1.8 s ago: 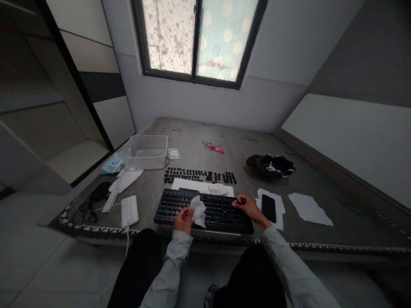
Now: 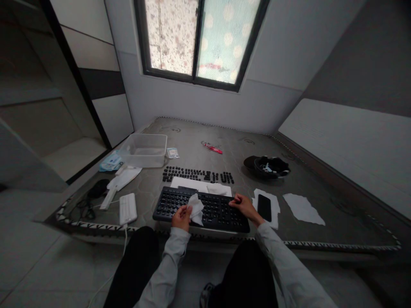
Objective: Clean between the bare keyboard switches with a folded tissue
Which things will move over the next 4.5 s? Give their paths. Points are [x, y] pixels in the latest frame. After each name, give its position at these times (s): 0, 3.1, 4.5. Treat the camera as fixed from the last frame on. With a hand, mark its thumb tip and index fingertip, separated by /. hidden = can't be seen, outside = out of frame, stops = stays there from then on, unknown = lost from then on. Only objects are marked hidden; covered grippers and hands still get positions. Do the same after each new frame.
crumpled white tissue: [196, 209] [196, 208] [206, 234]
left hand: [192, 207]/[190, 208] [190, 203]/[191, 210] [203, 238]/[203, 235]
right hand: [230, 204]/[240, 202] [220, 163]/[221, 163] [207, 242]/[204, 236]

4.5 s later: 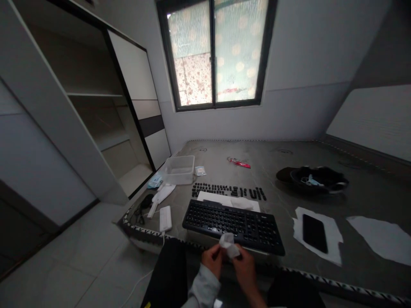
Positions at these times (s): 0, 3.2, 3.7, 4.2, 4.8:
crumpled white tissue: [229, 245] [218, 246] [221, 244] stops

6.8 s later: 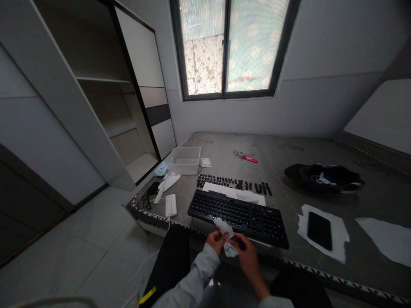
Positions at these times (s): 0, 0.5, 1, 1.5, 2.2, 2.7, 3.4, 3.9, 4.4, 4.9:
small black keycap: hidden hidden hidden [234, 232] [234, 232] [242, 231] [273, 222] [268, 212] stops
left hand: [229, 234]/[229, 233] [228, 235]/[228, 234] [229, 236]/[228, 233] [225, 229]/[223, 229] [226, 228]/[223, 230] [226, 228]/[223, 229] [222, 227]/[220, 227] stops
right hand: [230, 241]/[231, 237] [231, 241]/[230, 237] [230, 240]/[231, 235] [235, 236]/[236, 231] [235, 237]/[237, 231] [242, 235]/[245, 233] [275, 224]/[275, 222] [270, 213]/[271, 213] stops

